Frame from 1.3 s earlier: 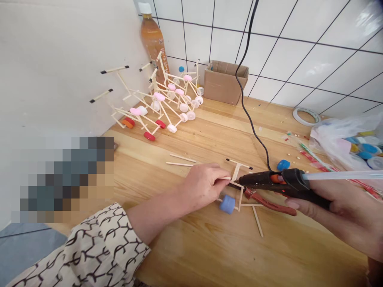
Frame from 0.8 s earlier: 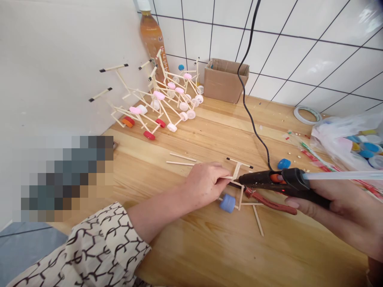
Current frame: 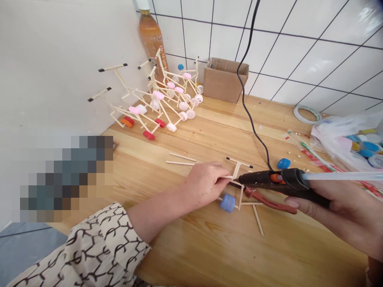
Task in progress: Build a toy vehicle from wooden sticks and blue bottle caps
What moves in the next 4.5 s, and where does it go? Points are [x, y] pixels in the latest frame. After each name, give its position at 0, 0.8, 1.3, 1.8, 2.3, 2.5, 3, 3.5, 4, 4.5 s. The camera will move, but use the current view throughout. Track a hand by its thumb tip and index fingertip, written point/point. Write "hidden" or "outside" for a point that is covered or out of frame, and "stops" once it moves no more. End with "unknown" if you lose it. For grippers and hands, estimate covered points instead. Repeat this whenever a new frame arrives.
right hand: [289, 195]/[275, 181] [288, 203]/[272, 179] [287, 202]/[267, 175] [285, 202]/[268, 179] [286, 204]/[270, 183] [285, 203]/[269, 179] [284, 200]/[268, 179] [282, 202]/[264, 177] [287, 200]/[271, 179] [288, 203]/[270, 179]

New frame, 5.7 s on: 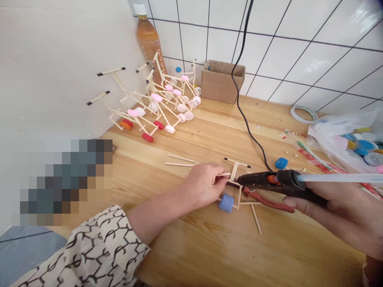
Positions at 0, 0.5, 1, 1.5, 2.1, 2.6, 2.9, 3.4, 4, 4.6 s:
short wooden stick: [223, 175] [223, 174] [223, 174] [223, 174] [222, 172] [233, 169] [230, 177] [230, 179] [233, 180] [237, 183]
left hand: [225, 177]/[224, 185] [226, 177]/[224, 185] [226, 177]/[225, 185] [226, 177]/[225, 184] [230, 176]/[228, 178] [236, 174]/[240, 176] [234, 180]/[239, 181] [232, 179]/[238, 183] [235, 181]/[241, 183] [237, 184]/[244, 184]
right hand: [283, 200]/[265, 175] [284, 200]/[268, 181] [281, 201]/[264, 178] [281, 201]/[264, 179] [289, 197]/[271, 177] [290, 197]/[271, 177] [290, 197]/[272, 178] [290, 198]/[272, 182] [289, 197]/[278, 190] [287, 196]/[271, 185]

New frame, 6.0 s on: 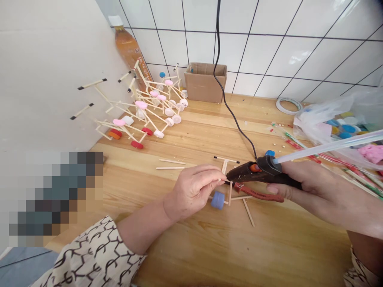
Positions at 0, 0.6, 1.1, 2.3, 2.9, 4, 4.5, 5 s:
black hot glue gun: [260, 171] [259, 169] [259, 167] [261, 169] [258, 166] [239, 125] [243, 114] [240, 118]
right hand: [268, 187]/[263, 185] [263, 183]/[261, 181] [264, 183]/[251, 173] [266, 185]/[256, 178] [263, 183]/[255, 179] [240, 136]/[242, 133] [242, 119]/[245, 118] [241, 152]/[237, 149]

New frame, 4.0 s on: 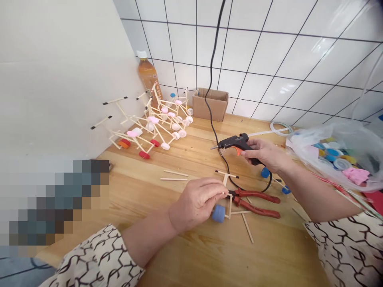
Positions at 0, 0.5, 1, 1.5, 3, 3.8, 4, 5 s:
black hot glue gun: [238, 143] [241, 133] [240, 136] stops
left hand: [225, 194]/[230, 195] [225, 194]/[231, 194] [226, 195]/[231, 196] [225, 192]/[233, 196] [218, 189]/[219, 191] stops
right hand: [239, 153]/[241, 151] [241, 138]/[243, 136] [241, 168]/[237, 165] [231, 198]/[225, 196] [229, 194]/[221, 192] stops

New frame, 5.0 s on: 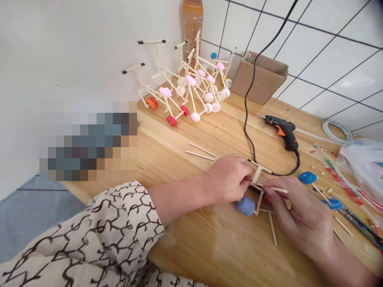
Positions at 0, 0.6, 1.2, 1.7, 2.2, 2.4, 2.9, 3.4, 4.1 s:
short wooden stick: [275, 189] [271, 190] [270, 191] [265, 186] [263, 187] [264, 188] [268, 191] [265, 191] [263, 189]
left hand: [248, 180]/[247, 185] [249, 180]/[251, 183] [259, 184]/[262, 190] [262, 185]/[265, 189] [261, 186]/[265, 188] [262, 186]/[265, 190] [266, 187]/[263, 190] stops
right hand: [269, 190]/[262, 188] [266, 192]/[259, 189] [266, 191]/[259, 191] [283, 188]/[279, 177] [278, 191]/[276, 182] [280, 193]/[277, 187] [271, 196]/[270, 194] [269, 194]/[265, 195] [291, 180]/[287, 180]

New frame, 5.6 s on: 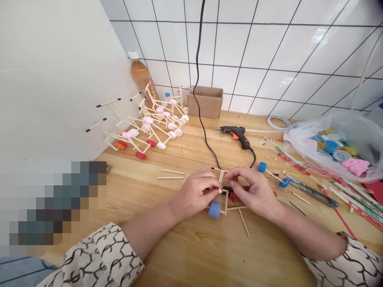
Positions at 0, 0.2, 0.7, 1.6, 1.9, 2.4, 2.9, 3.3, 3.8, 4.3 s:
right hand: [231, 182]/[226, 180] [231, 183]/[225, 181] [230, 183]/[225, 182] [232, 180]/[227, 178] [233, 180]/[227, 177] [232, 180]/[226, 178] [234, 180]/[228, 177] [234, 179]/[228, 177] [225, 194]/[220, 191] [221, 190]/[217, 194]

